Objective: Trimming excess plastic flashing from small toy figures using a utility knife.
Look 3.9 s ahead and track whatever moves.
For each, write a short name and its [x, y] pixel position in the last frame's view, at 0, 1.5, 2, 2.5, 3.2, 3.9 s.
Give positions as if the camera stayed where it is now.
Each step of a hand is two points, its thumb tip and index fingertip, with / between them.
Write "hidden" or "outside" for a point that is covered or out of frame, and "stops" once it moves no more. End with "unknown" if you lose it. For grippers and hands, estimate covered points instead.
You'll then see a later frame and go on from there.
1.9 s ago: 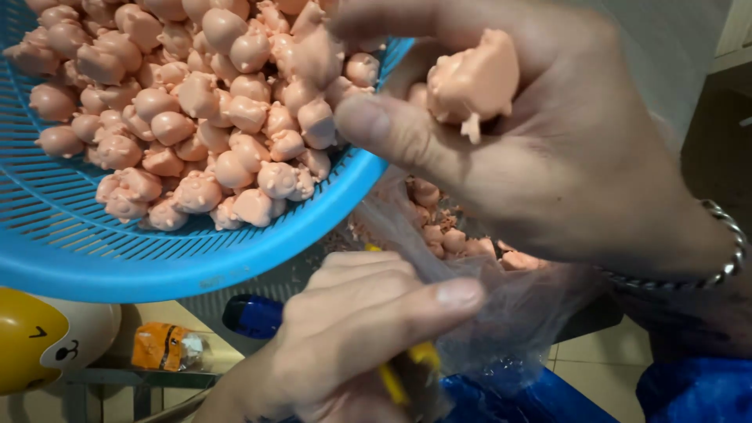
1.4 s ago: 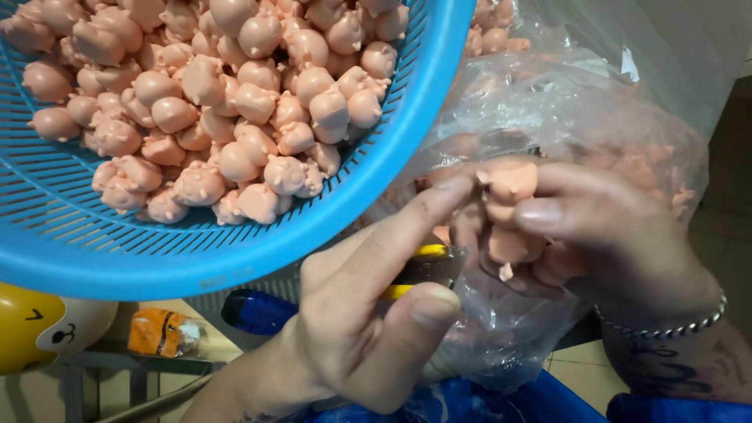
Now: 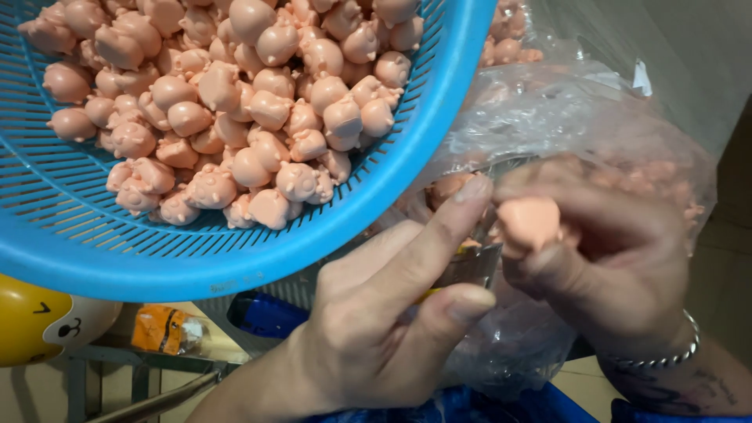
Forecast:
yellow utility knife: [464, 268] [483, 281] [486, 279] [489, 280] [452, 388] [442, 260]
pink toy figure: [529, 226] [525, 241] [522, 243] [534, 253] [296, 46] [296, 46]
left hand: [480, 291]/[478, 199] [503, 305]/[496, 207] [498, 307]/[497, 214] [498, 309]/[505, 225] [472, 420]/[504, 295] [470, 279]/[467, 194]
right hand: [532, 258]/[503, 201] [563, 255]/[536, 193] [553, 263]/[535, 202] [569, 252]/[527, 202] [496, 56]/[411, 16] [515, 248]/[512, 176]

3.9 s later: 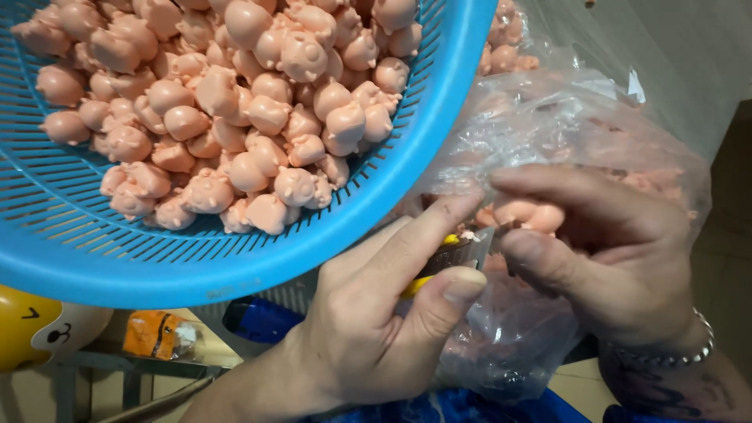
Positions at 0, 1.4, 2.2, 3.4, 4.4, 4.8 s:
yellow utility knife: [444, 261] [475, 264] [489, 279] [426, 314] [459, 261] [471, 269]
pink toy figure: [529, 216] [532, 232] [532, 251] [516, 211] [500, 217] [515, 230]
left hand: [472, 279]/[467, 197] [486, 293]/[483, 205] [498, 308]/[505, 214] [442, 338]/[463, 218] [471, 278]/[471, 193] [481, 293]/[482, 203]
right hand: [513, 250]/[510, 180] [557, 259]/[540, 187] [563, 258]/[529, 206] [546, 213]/[518, 168] [499, 277]/[499, 182] [513, 271]/[514, 194]

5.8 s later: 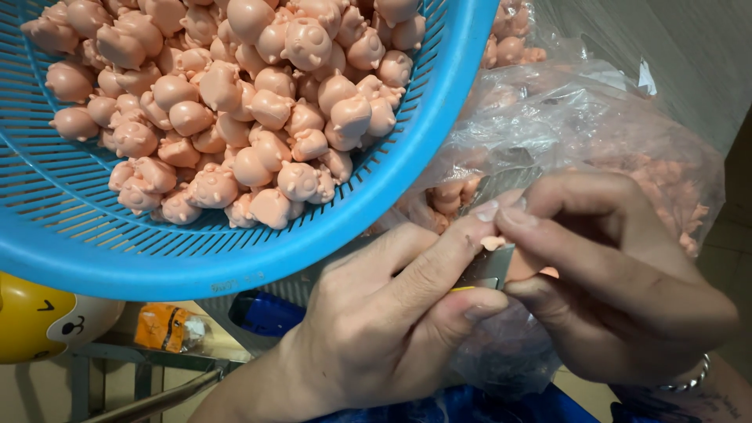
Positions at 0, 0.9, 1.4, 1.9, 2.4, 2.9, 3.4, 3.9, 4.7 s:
yellow utility knife: [484, 270] [482, 281] [485, 280] [486, 280] [488, 279] [488, 281] [490, 282] [494, 278] [464, 304]
pink toy figure: [525, 256] [525, 234] [526, 236] [525, 234] [525, 235] [526, 235] [527, 248] [534, 250] [539, 251]
left hand: [490, 296]/[484, 223] [506, 310]/[495, 203] [502, 307]/[496, 208] [506, 302]/[499, 202] [506, 305]/[495, 204] [509, 307]/[498, 200] [500, 311]/[499, 212] [496, 310]/[506, 216] [488, 330]/[483, 213]
right hand: [510, 284]/[511, 221] [567, 247]/[540, 196] [570, 244]/[547, 200] [567, 231]/[538, 193] [567, 219]/[529, 193] [565, 217]/[528, 195] [555, 248]/[536, 209] [563, 242]/[537, 214] [577, 241]/[554, 210]

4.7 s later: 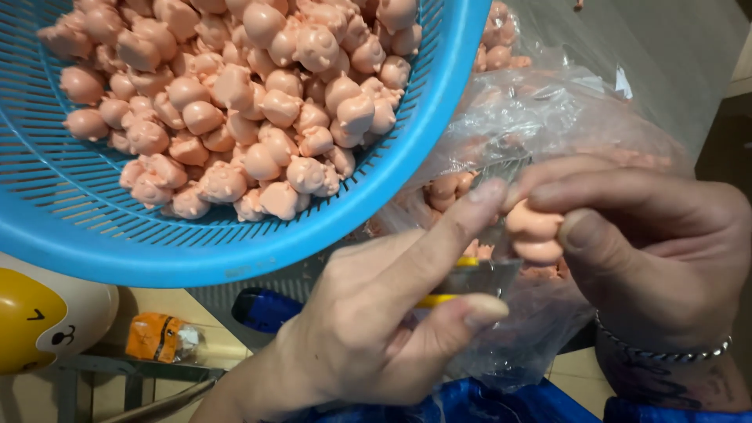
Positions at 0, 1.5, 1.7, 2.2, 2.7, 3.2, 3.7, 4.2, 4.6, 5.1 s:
yellow utility knife: [468, 282] [447, 390] [481, 323] [460, 244] [498, 340] [482, 276] [476, 251] [437, 291] [412, 291] [418, 270]
pink toy figure: [535, 233] [383, 27] [260, 77] stops
pink toy figure: hidden hidden hidden hidden hidden hidden [522, 202] [542, 220] [496, 252] [506, 239]
pink toy figure: hidden hidden hidden hidden hidden hidden [573, 252] [584, 268] [557, 235] [568, 256]
clear plastic bag of pink figures: [546, 170] [546, 170] [546, 170] [554, 199] [550, 187] [566, 200] [576, 188] stops
left hand: [490, 305]/[483, 198] [447, 406]/[506, 307] [509, 350]/[524, 245] [480, 265]/[464, 191] [520, 369]/[503, 293] [495, 295]/[482, 250] [501, 268]/[492, 186] [519, 292]/[513, 197] [486, 286]/[450, 173] [484, 260]/[407, 151]
right hand: [569, 229]/[547, 201] [550, 223]/[522, 179] [555, 249]/[506, 225] [486, 184]/[498, 164] [531, 312]/[458, 230] [492, 252]/[465, 211] [561, 167]/[548, 195] [569, 176]/[520, 184] [540, 264]/[447, 231] [496, 281]/[493, 212]

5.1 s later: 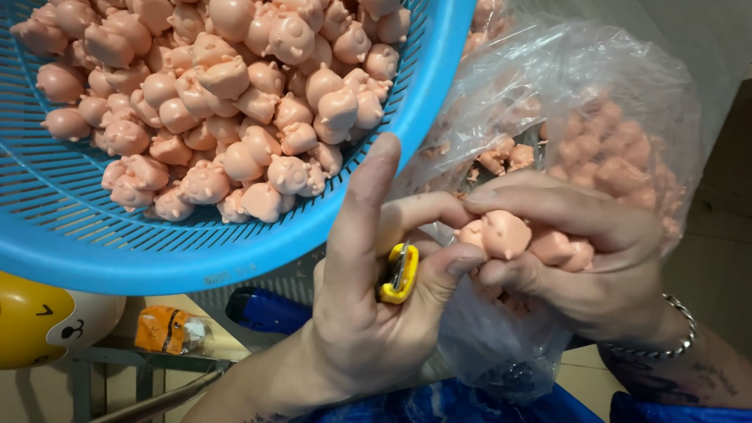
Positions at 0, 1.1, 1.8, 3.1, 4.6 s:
yellow utility knife: [399, 273] [481, 280] [491, 306] [485, 291] [463, 305]
pink toy figure: [495, 235] [507, 256] [528, 248] [503, 245] [517, 263]
pink toy figure: [562, 249] [584, 281] [598, 248] [595, 280] [618, 234]
left hand: [469, 258]/[382, 148] [491, 301]/[482, 204] [495, 334]/[503, 227] [499, 318]/[483, 271] [485, 346]/[489, 228]
right hand: [489, 278]/[483, 207] [498, 280]/[500, 231] [531, 287]/[508, 225] [505, 271]/[513, 221] [562, 295]/[526, 224]

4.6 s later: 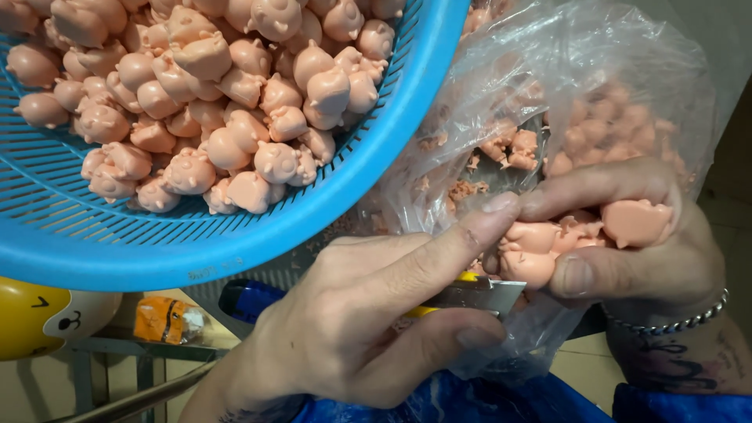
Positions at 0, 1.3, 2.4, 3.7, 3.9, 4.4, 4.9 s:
yellow utility knife: [470, 294] [471, 295] [385, 315] [448, 267] [457, 264] stops
pink toy figure: [528, 251] [514, 268] [258, 60] [217, 66] stops
pink toy figure: [636, 222] [637, 247] [521, 39] [505, 220] [504, 228] [504, 229] [498, 249]
pink toy figure: [578, 233] [573, 251] [475, 176] [592, 251] [593, 259] [593, 265] [583, 287]
left hand: [492, 337]/[501, 212] [484, 335]/[497, 223] [423, 338]/[444, 275] [467, 293]/[453, 167] [466, 286]/[461, 173] [466, 288]/[458, 177] [466, 289]/[462, 181]
right hand: [573, 286]/[537, 212] [558, 289]/[521, 240] [466, 145]/[428, 93] [506, 261]/[502, 182] [504, 268]/[503, 193] [502, 270]/[499, 198] [491, 281]/[497, 216]

